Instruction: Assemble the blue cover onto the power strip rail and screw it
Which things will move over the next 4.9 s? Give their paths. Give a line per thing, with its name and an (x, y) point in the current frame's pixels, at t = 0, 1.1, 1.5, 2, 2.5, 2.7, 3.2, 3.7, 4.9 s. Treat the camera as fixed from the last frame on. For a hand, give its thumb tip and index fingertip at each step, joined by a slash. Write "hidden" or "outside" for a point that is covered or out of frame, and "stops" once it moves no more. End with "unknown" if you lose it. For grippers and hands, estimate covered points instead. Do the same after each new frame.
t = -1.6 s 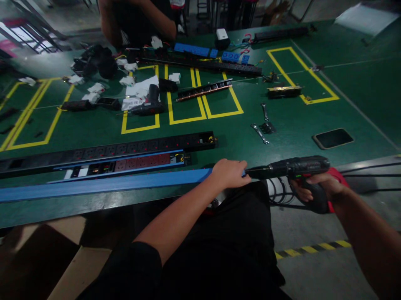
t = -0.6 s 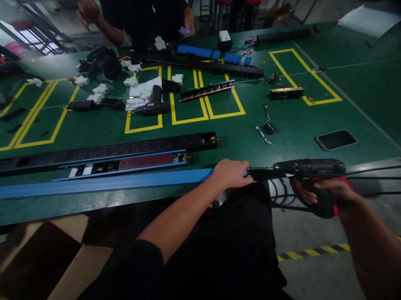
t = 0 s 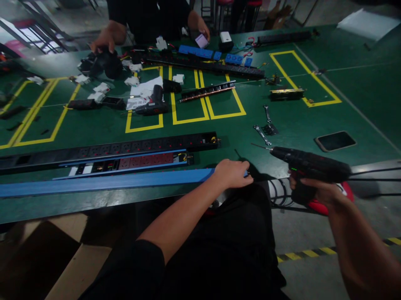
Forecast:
black cordless drill: (308, 167) (262, 161) (258, 160) (255, 158) (258, 157) stops
long blue cover: (119, 182) (118, 181) (120, 181) (118, 180) (113, 182) (112, 182) (112, 182) (108, 183) (107, 187)
left hand: (251, 176)/(245, 170) (251, 176)/(244, 171) (251, 176)/(244, 170) (251, 176)/(244, 170) (251, 176)/(245, 170) (249, 176)/(247, 168) (229, 176)/(234, 177) (190, 180)/(190, 171) (181, 185)/(177, 174)
right hand: (299, 179)/(292, 172) (268, 168)/(262, 156) (265, 162)/(261, 153) (265, 161)/(261, 150) (267, 165)/(263, 158) (264, 177)/(261, 174) (245, 183)/(245, 178) (242, 180)/(243, 179) (245, 184)/(251, 190)

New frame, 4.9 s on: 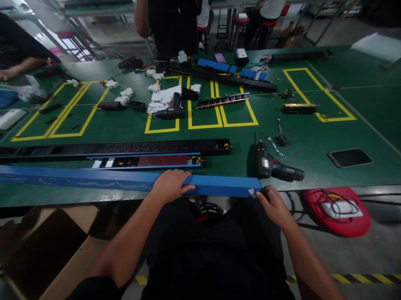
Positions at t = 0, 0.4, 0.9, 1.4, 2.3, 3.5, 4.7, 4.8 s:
left hand: (194, 186)/(190, 175) (195, 186)/(189, 176) (199, 186)/(192, 176) (199, 185)/(192, 176) (197, 179)/(193, 173) (199, 178)/(200, 173) (197, 195)/(203, 173) (198, 195)/(203, 173)
right hand: (257, 191)/(262, 198) (257, 192)/(262, 198) (260, 190)/(260, 193) (259, 188)/(260, 192) (255, 182)/(258, 185) (255, 181)/(259, 185) (255, 184)/(261, 190) (255, 185)/(261, 190)

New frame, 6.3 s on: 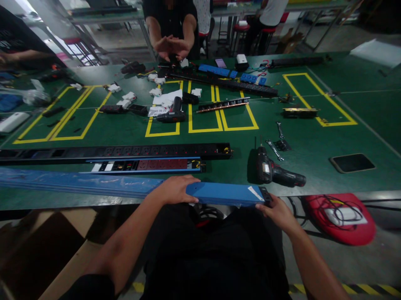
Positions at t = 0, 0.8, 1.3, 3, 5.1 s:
black cordless drill: (271, 172) (271, 172) (271, 172) (281, 165) (271, 171)
long blue cover: (130, 185) (129, 185) (128, 182) (135, 181) (139, 180)
right hand: (255, 204)/(257, 196) (256, 193)/(259, 200) (255, 191)/(258, 199) (280, 174)/(282, 161) (281, 156)/(282, 157)

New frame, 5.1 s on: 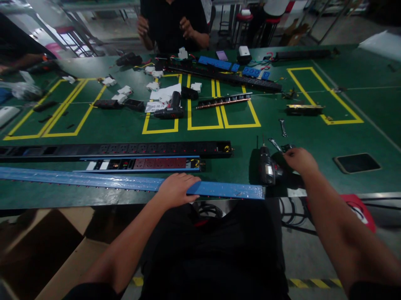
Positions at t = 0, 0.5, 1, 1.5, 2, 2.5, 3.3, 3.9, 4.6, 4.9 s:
long black power strip: (116, 150) (116, 150) (116, 150) (123, 146) (125, 139) (116, 146) (116, 146) (116, 146) (118, 151) (117, 151)
short blue power strip with red sockets: (141, 164) (141, 164) (141, 164) (141, 164) (141, 164) (141, 164) (134, 151) (143, 165) stops
left hand: (197, 196)/(200, 181) (197, 196)/(200, 181) (198, 159)/(199, 148) (210, 151)/(209, 136) (210, 142)/(208, 127) (208, 157)/(208, 145) (188, 150)/(190, 130) (201, 161)/(205, 151) (197, 153)/(197, 146) (200, 157)/(201, 147)
right hand: (284, 155)/(285, 156) (284, 167)/(280, 170) stops

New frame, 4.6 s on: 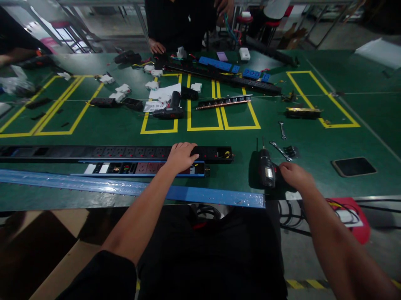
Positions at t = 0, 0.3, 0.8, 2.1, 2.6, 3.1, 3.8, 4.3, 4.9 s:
long blue cover: (132, 188) (132, 188) (128, 191) (127, 184) (127, 180) stops
long black power strip: (116, 152) (114, 154) (107, 149) stops
small black bracket: (290, 151) (290, 151) (290, 151) (290, 151) (290, 151) (290, 151) (303, 148) (295, 149) (291, 152)
left hand: (197, 155)/(196, 147) (200, 159)/(201, 148) (220, 212)/(221, 184) (219, 199)/(221, 181) (219, 195)/(220, 179) (218, 191)/(220, 175) stops
right hand: (282, 167)/(278, 171) (282, 167)/(279, 172) (282, 167)/(279, 173) (282, 167)/(279, 172) (282, 165)/(281, 169) (283, 164)/(281, 167) (296, 156)/(301, 149) (294, 158)/(296, 151) (281, 164)/(279, 168)

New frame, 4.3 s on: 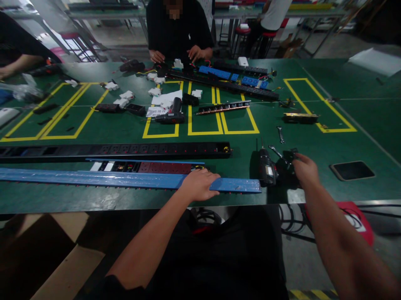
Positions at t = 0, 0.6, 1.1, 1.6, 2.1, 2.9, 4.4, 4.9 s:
black cordless drill: (273, 172) (273, 172) (273, 172) (273, 173) (272, 171) (271, 172) (288, 177) (278, 177)
left hand: (218, 194)/(219, 178) (218, 194)/(219, 179) (218, 194)/(219, 179) (218, 194)/(219, 179) (218, 194)/(219, 179) (218, 194)/(220, 179) (218, 194)/(219, 180) (214, 174)/(217, 169)
right hand: (293, 162)/(294, 156) (280, 168)/(278, 172) (277, 179)/(275, 165) (275, 180)/(275, 172) (278, 180)/(275, 172) (269, 164)/(272, 160) (285, 166)/(286, 170) (274, 165)/(274, 169)

